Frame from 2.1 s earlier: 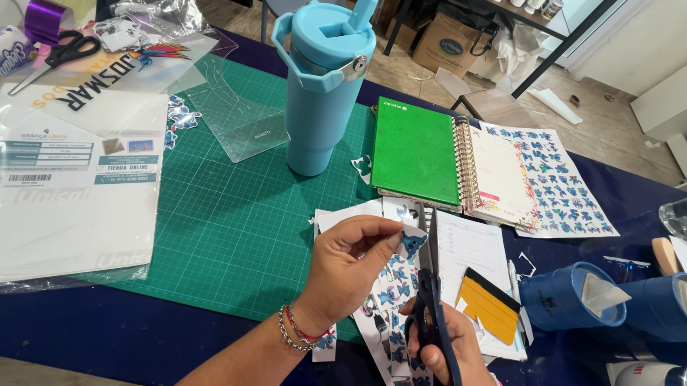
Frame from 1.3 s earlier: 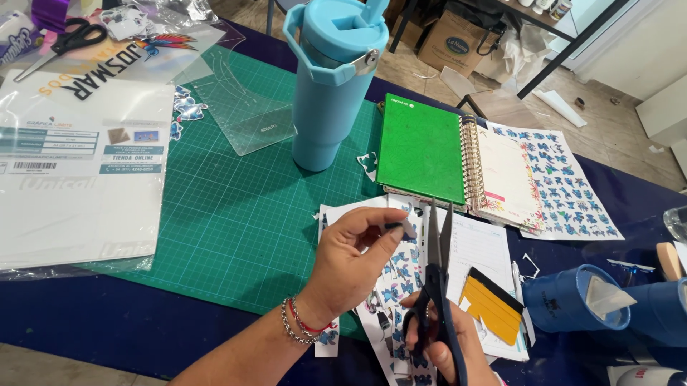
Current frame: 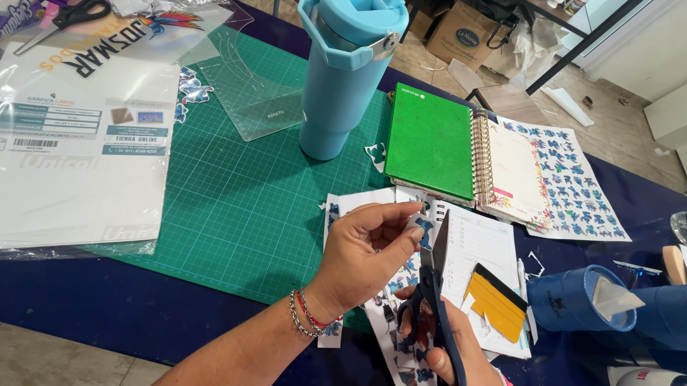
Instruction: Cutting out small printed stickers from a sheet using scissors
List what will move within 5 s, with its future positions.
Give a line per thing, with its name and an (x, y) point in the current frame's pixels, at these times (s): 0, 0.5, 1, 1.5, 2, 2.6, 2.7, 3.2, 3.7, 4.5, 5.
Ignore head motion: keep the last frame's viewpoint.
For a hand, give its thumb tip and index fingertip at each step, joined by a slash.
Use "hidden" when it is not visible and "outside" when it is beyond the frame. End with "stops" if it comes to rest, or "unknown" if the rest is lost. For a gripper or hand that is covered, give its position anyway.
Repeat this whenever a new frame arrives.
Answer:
small blue character sticker: (423, 228) (428, 230) (427, 227) (423, 229) (424, 227) (428, 228) (434, 235) (432, 236) (439, 240) (444, 243) (437, 237)
left hand: (418, 234)/(421, 210) (425, 240)/(424, 214) (417, 231)/(422, 207) (415, 225)/(413, 221) (417, 229)/(414, 214) (419, 228)/(420, 217) (426, 237)/(429, 225) (424, 235)/(425, 225) (430, 243)/(426, 231) (437, 250)/(425, 254) (427, 239)/(420, 240)
right hand: (435, 348)/(396, 295) (440, 346)/(401, 296) (438, 341)/(400, 299) (433, 343)/(398, 310) (434, 343)/(401, 310) (435, 347)/(402, 310) (441, 346)/(401, 299) (438, 343)/(406, 304) (439, 345)/(411, 307) (436, 343)/(415, 314) (433, 340)/(412, 307)

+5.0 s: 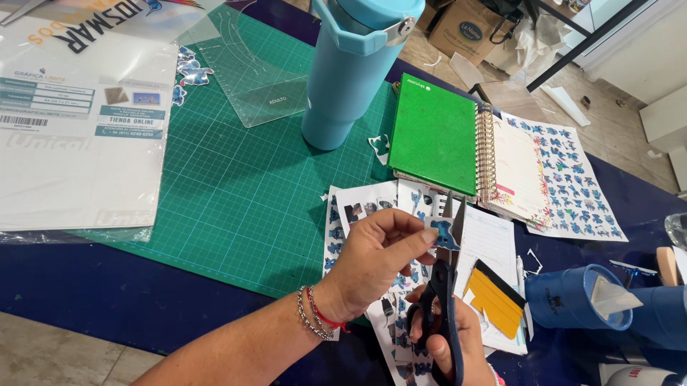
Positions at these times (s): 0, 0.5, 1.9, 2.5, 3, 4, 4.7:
small blue character sticker: (443, 234) (429, 226) (425, 225) (430, 237) (436, 237) (431, 223) (432, 225)
left hand: (433, 235)/(425, 237) (420, 219)/(418, 218) (418, 219)/(417, 211) (427, 226)/(426, 226) (431, 230)/(428, 229) (425, 227)/(423, 214) (422, 226)/(427, 214)

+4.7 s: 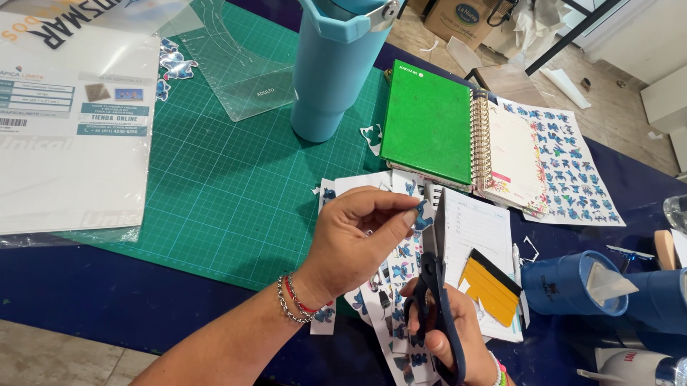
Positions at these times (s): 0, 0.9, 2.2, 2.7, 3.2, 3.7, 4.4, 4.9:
small blue character sticker: (422, 216) (426, 221) (431, 217) (432, 220) (423, 222) (419, 224) (432, 223) (416, 229)
left hand: (412, 217)/(417, 204) (419, 223)/(417, 216) (423, 229)/(421, 220) (423, 232)/(424, 223) (419, 224)/(421, 218) (419, 220)/(416, 218) (427, 236)/(419, 232) (417, 222)/(413, 214)

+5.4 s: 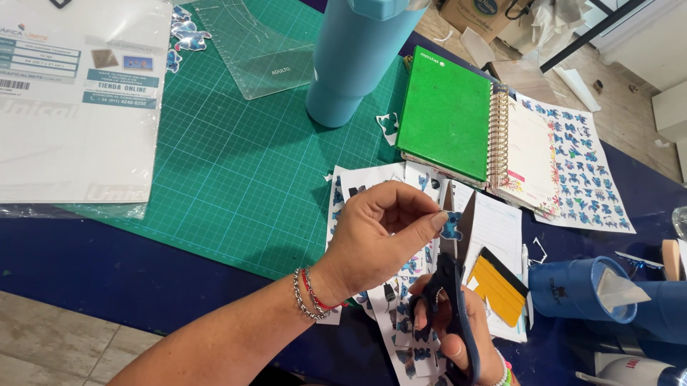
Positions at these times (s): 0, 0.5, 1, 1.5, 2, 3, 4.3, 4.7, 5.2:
dark blue-handled scissors: (448, 267) (452, 265) (449, 265) (450, 266) (453, 266) (456, 266) (453, 272) (446, 270) (435, 277)
small blue character sticker: (451, 225) (457, 224) (455, 224) (453, 233) (459, 233) (467, 235) (448, 238) (433, 227) (428, 203)
left hand: (442, 220)/(435, 215) (447, 228)/(443, 219) (443, 226)/(444, 217) (443, 230)/(445, 226) (448, 234)/(446, 228) (455, 242)/(449, 233) (436, 230)/(442, 221) (426, 216)/(428, 208) (418, 197)/(421, 188)
right hand: (453, 342)/(413, 291) (453, 337)/(415, 289) (443, 334)/(427, 303) (447, 337)/(424, 295) (448, 335)/(435, 300) (441, 332)/(437, 303) (462, 341)/(419, 285) (458, 346)/(414, 298) (438, 335)/(412, 299)

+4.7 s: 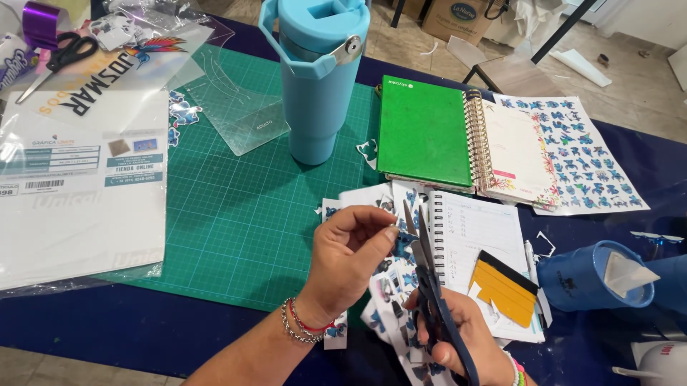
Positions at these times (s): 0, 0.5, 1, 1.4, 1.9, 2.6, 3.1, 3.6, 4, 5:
dark blue-handled scissors: (427, 278) (423, 285) (451, 261) (472, 244) (607, 227) (553, 219) (457, 247) (413, 271) (416, 269) (420, 269)
small blue character sticker: (401, 240) (392, 219) (183, 108) hidden hidden hidden hidden hidden hidden hidden
blue character sticker on a white paper square: hidden hidden hidden hidden hidden hidden (409, 208) (394, 217) (398, 228) (401, 226)
left hand: (394, 231)/(394, 223) (382, 215)/(383, 207) (179, 109)/(178, 104) (216, 133)/(205, 112) (408, 299)/(417, 247) (410, 299)/(428, 271) (408, 215)/(411, 184) (392, 224)/(388, 190) (396, 228)/(388, 219) (396, 229)/(387, 221)

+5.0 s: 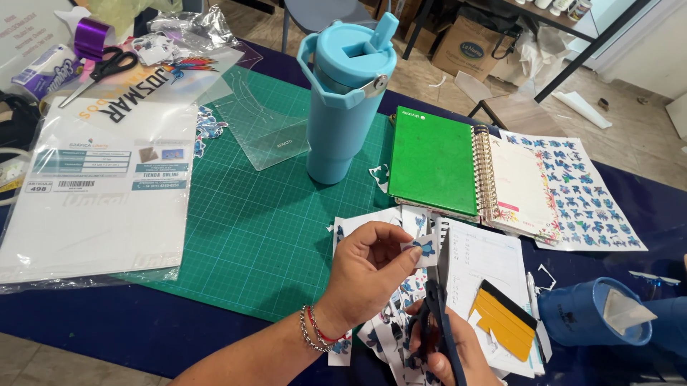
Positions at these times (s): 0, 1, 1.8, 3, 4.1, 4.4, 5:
blue character sticker on a white paper square: (423, 250) (424, 258) (416, 256) (430, 261) (420, 253) (414, 243) (406, 234)
left hand: (418, 253)/(410, 244) (420, 260)/(417, 245) (415, 252)/(418, 233) (427, 269)/(416, 256) (414, 254)/(406, 224) (416, 257)/(403, 229) (398, 238)/(388, 218)
right hand: (433, 351)/(408, 309) (439, 354)/(410, 319) (437, 363)/(409, 325) (436, 358)/(414, 322) (429, 355)/(412, 327) (429, 355)/(414, 328) (424, 358)/(407, 327)

